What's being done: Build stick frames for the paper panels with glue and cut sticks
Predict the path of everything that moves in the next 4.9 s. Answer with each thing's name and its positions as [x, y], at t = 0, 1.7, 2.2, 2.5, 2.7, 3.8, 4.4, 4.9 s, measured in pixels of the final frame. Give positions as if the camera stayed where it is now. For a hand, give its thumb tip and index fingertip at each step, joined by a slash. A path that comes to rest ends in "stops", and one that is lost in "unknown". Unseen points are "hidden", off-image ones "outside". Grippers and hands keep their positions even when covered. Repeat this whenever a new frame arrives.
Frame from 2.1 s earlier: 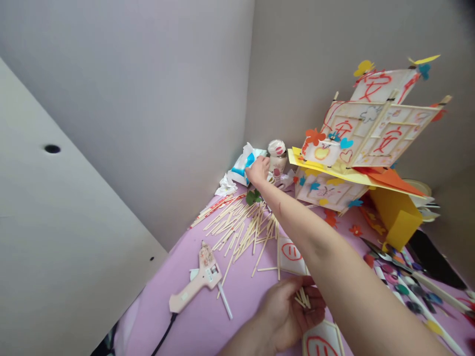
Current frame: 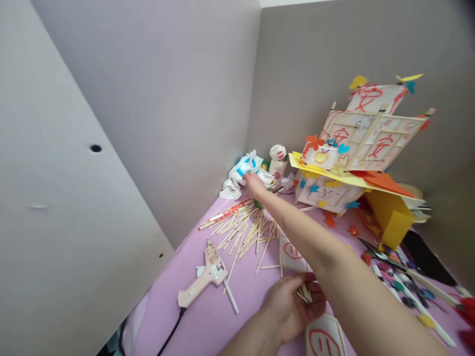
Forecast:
left hand: [308, 276]/[317, 278] [307, 275]/[318, 278] [309, 276]/[318, 278] [310, 277]/[319, 278] [310, 277]/[318, 278] [308, 276]/[318, 278] [311, 280]/[320, 282] [313, 285]/[317, 285]
right hand: [248, 181]/[243, 179] [261, 183]/[264, 180] [272, 175]/[273, 180] [271, 183]/[272, 190] unknown

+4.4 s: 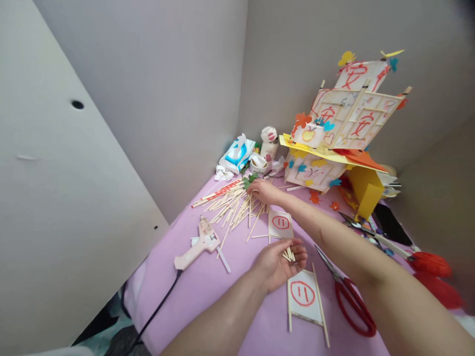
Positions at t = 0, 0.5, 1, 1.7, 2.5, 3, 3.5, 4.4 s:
left hand: [292, 242]/[299, 243] [293, 245]/[297, 245] [292, 246]/[300, 244] [293, 250]/[293, 247] [279, 233]/[292, 234] [290, 241]/[297, 238] stops
right hand: [254, 193]/[248, 195] [234, 188]/[222, 186] [267, 201]/[259, 200] [215, 217]/[216, 219] [296, 241]/[288, 239] [282, 199]/[275, 197] [251, 191]/[250, 186] [263, 202]/[249, 201]

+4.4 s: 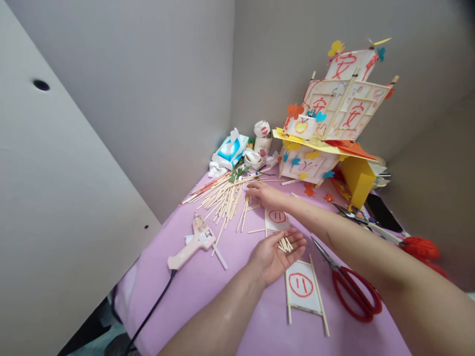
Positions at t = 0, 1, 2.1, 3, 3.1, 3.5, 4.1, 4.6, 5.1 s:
bunch of short cut wooden sticks: [286, 244] [285, 245] [285, 243] [286, 243] [286, 243] [286, 243] [286, 243] [283, 240] [282, 235]
left hand: [287, 232]/[294, 231] [285, 232]/[294, 232] [284, 230]/[292, 229] [286, 231]/[293, 230] [286, 231]/[293, 230] [285, 231]/[293, 230] [286, 230]/[293, 229] [280, 226]/[290, 226] [275, 223]/[284, 219]
right hand: [258, 197]/[244, 197] [247, 198]/[243, 191] [263, 195]/[253, 198] [274, 197]/[263, 200] [272, 198]/[261, 202] [275, 174]/[266, 172] [264, 176]/[263, 177] [274, 194]/[268, 188] [289, 227]/[286, 221]

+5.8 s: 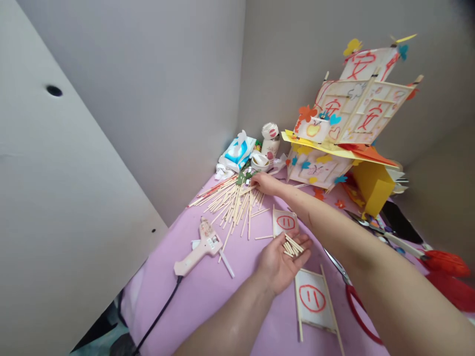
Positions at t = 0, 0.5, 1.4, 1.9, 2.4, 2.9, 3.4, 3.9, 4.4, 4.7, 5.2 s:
right hand: [257, 186]/[252, 188] [265, 181]/[258, 183] [253, 171]/[249, 173] unknown

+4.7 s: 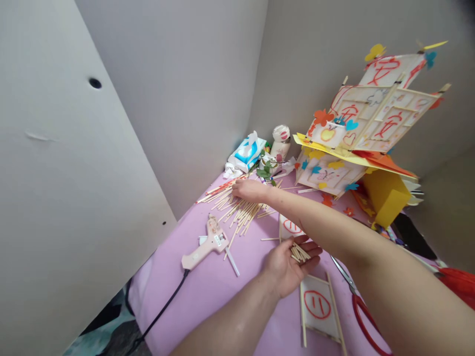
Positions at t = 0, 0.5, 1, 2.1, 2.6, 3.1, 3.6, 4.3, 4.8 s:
pile of long wooden sticks: [243, 208] [246, 206] [246, 206] [241, 203] [240, 200] stops
right hand: [236, 198]/[238, 200] [289, 208]/[283, 207] [308, 244]/[302, 243] [256, 196]/[242, 196] [279, 206]/[274, 211] [275, 201]/[262, 204] [270, 204]/[257, 208] [269, 202]/[256, 206] [257, 189]/[244, 178]

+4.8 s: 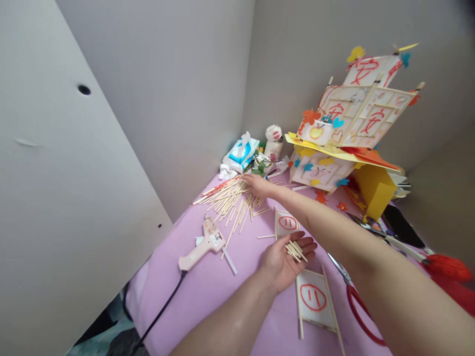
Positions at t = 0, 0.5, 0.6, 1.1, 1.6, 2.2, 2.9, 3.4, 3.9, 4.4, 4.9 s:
bunch of short cut wooden sticks: [296, 251] [295, 251] [296, 251] [295, 251] [294, 251] [294, 252] [294, 252] [295, 253] [295, 253] [296, 256] [304, 278]
left hand: [293, 236]/[302, 235] [293, 234]/[303, 235] [293, 234]/[302, 235] [293, 235]/[302, 235] [292, 236]/[302, 236] [294, 237]/[300, 237] [294, 237]/[298, 238] [294, 238]/[299, 238] [294, 238]/[303, 236] [297, 240]/[305, 239] [308, 262]/[317, 262]
right hand: [252, 188]/[239, 178] [255, 197]/[237, 188] [258, 198]/[239, 189] [251, 189]/[240, 189] [233, 176]/[231, 177] [231, 190]/[234, 191] [231, 190]/[231, 186] [238, 195]/[226, 195] [248, 193]/[238, 194] [285, 211]/[277, 208] [300, 237]/[292, 237]

